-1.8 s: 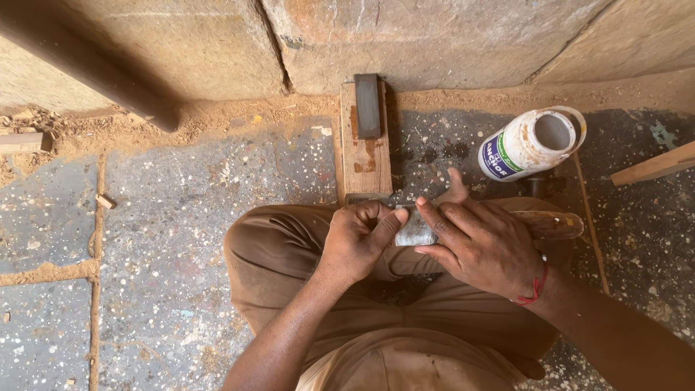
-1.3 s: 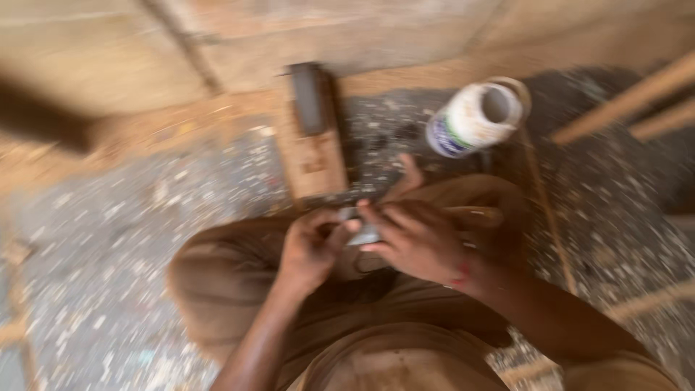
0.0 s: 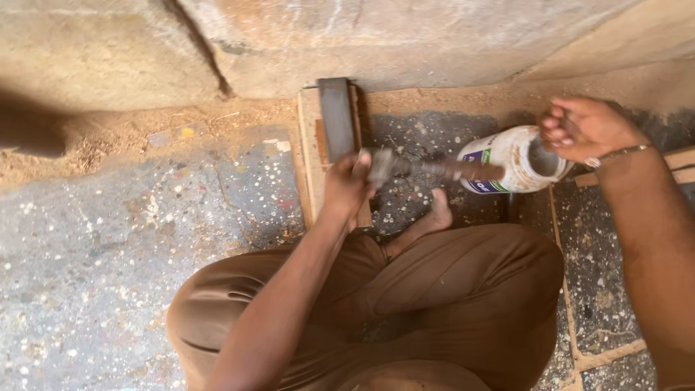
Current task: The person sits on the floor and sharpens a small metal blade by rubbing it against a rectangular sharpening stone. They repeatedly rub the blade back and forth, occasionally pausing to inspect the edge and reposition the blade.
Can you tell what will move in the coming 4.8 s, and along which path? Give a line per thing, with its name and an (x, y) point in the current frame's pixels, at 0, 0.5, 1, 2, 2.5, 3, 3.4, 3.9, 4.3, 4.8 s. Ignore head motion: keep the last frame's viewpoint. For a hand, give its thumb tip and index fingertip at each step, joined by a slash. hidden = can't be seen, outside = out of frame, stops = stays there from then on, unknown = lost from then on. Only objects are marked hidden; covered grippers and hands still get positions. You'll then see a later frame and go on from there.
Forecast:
wide steel chisel with wooden handle: (432, 168) (406, 90) (403, 107) (408, 106) (416, 124) (422, 114) (412, 109) (413, 102) (419, 121) (419, 98)
left hand: (366, 156)/(375, 166) (349, 103)/(359, 110) (342, 122)/(332, 115) (387, 176)/(364, 104) (396, 182)/(369, 111) (389, 181)/(366, 112) (387, 177)/(358, 107) (384, 172)/(358, 99) (387, 184)/(362, 116) (387, 179)/(369, 106)
right hand: (550, 95)/(561, 114) (358, 88)/(355, 91) (380, 116)/(356, 101) (374, 120)/(369, 104) (378, 123)/(371, 101) (383, 117)/(367, 98) (365, 113)/(357, 88) (373, 112)/(374, 96) (382, 128)/(371, 101) (389, 120)/(381, 98)

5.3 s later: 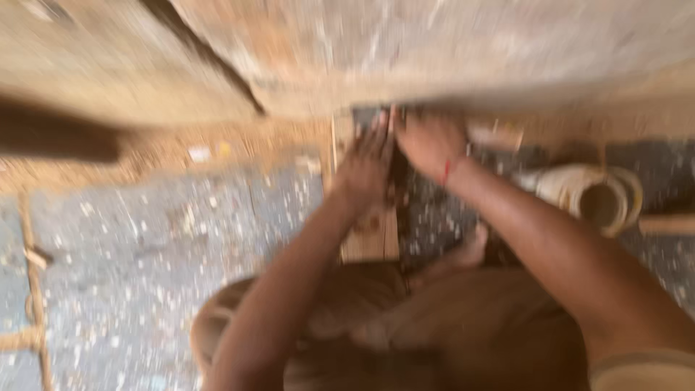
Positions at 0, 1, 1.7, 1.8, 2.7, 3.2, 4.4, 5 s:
wide steel chisel with wooden handle: (447, 128) (444, 163) (449, 118) (444, 142) (441, 176) (443, 162) (445, 166) (435, 114)
left hand: (408, 204)/(392, 129) (405, 230)/(384, 151) (407, 198)/(391, 119) (410, 214)/(390, 137) (407, 238)/(387, 160) (412, 227)/(382, 151) (405, 219)/(393, 144) (408, 203)/(380, 131)
right hand: (405, 143)/(400, 124) (401, 160)/(389, 132) (403, 116)/(405, 91) (403, 144)/(398, 117) (398, 167)/(387, 146) (401, 162)/(398, 137) (405, 155)/(402, 126) (397, 143)/(405, 128)

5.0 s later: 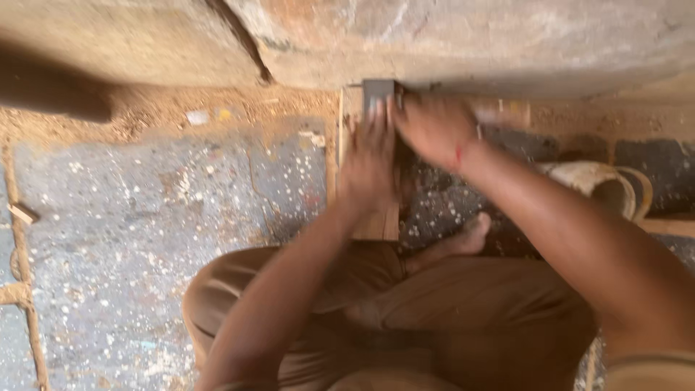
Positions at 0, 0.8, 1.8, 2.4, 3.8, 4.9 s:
wide steel chisel with wooden handle: (451, 110) (459, 170) (465, 115) (456, 162) (460, 177) (456, 149)
left hand: (418, 198)/(394, 123) (413, 219)/(403, 139) (415, 179)/(410, 96) (413, 219)/(399, 141) (410, 216)/(402, 136) (415, 202)/(399, 124)
right hand: (409, 137)/(418, 122) (417, 154)/(410, 123) (427, 135)/(425, 106) (414, 156)/(407, 127) (417, 146)/(416, 118) (411, 141)/(409, 113)

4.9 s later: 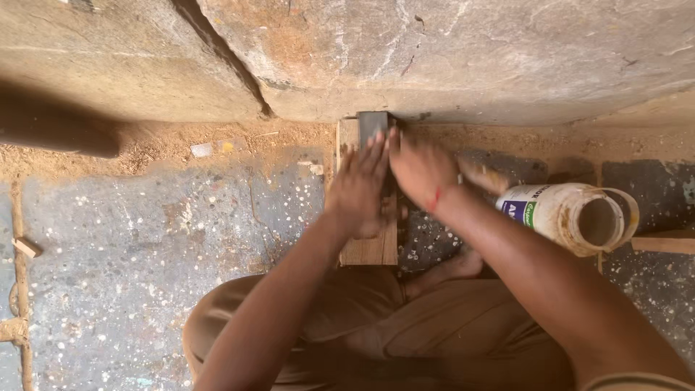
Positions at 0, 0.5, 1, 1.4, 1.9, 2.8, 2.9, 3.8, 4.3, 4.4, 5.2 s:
wide steel chisel with wooden handle: (445, 162) (444, 177) (449, 158) (451, 152) (450, 180) (455, 191) (451, 142) (448, 131) (452, 146) (456, 183) (457, 229)
left hand: (408, 214)/(391, 139) (406, 230)/(388, 155) (416, 219)/(391, 149) (414, 215)/(389, 141) (407, 221)/(394, 147) (400, 226)/(403, 150) (404, 204)/(403, 128) (413, 201)/(395, 123) (413, 204)/(398, 124) (409, 233)/(398, 156) (387, 238)/(381, 222)
right hand: (402, 155)/(400, 128) (402, 163)/(395, 137) (402, 161)/(384, 134) (406, 152)/(395, 127) (408, 169)/(400, 140) (417, 167)/(414, 144) (417, 161)/(418, 148) (405, 137)/(403, 113) (411, 142)/(409, 113) (407, 158)/(401, 125) (415, 238)/(405, 195)

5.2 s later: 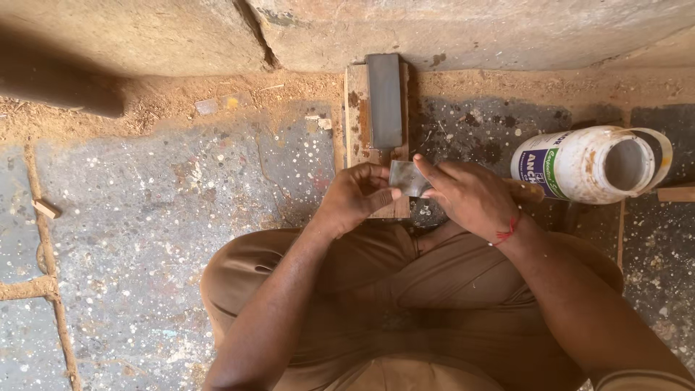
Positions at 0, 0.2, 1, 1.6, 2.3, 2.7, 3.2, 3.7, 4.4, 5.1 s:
wide steel chisel with wooden handle: (467, 186) (457, 185) (458, 184) (452, 184) (452, 190) (446, 180) (451, 112) (438, 114) (448, 69) (447, 96)
left hand: (395, 198)/(389, 184) (396, 195)/(386, 183) (387, 165)/(377, 190) (391, 176)/(396, 182) (395, 187)/(394, 196) (394, 171)/(393, 171) (393, 137)/(374, 97) (407, 167)/(388, 114) (414, 159)/(390, 91) (406, 168)/(390, 95)
right hand: (424, 198)/(413, 151) (420, 201)/(408, 155) (423, 202)/(409, 156) (424, 187)/(424, 191) (421, 195)/(422, 207) (409, 200)/(404, 169) (433, 111)/(400, 97) (410, 124)/(407, 123) (408, 103)/(378, 98) (423, 94)/(381, 87)

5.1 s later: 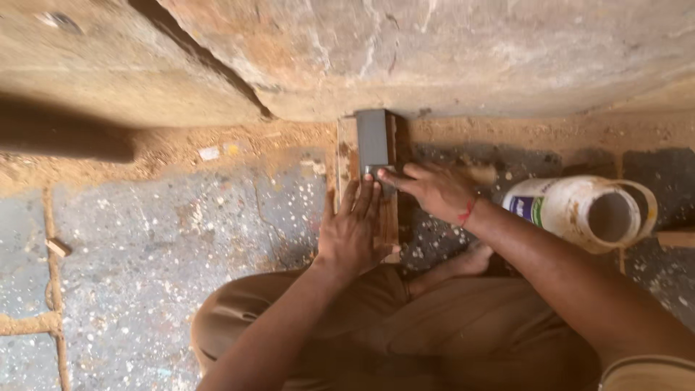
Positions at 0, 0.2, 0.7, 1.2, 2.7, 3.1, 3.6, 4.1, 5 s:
wide steel chisel with wooden handle: (430, 174) (428, 144) (427, 174) (424, 198) (432, 152) (437, 168) (431, 156) (426, 157) (429, 151)
left hand: (393, 240)/(378, 173) (391, 228)/(376, 161) (385, 243)/(378, 170) (389, 249)/(375, 187) (388, 226)/(378, 162) (398, 231)/(391, 171) (390, 226)/(378, 164) (385, 230)/(374, 167) (386, 225)/(370, 161)
right hand: (411, 168)/(372, 164) (407, 150)/(367, 145) (412, 176)/(377, 164) (396, 192)/(372, 169) (434, 172)/(410, 159) (436, 187)/(413, 170) (434, 179)/(408, 163) (431, 171)/(400, 157) (413, 158)/(403, 137)

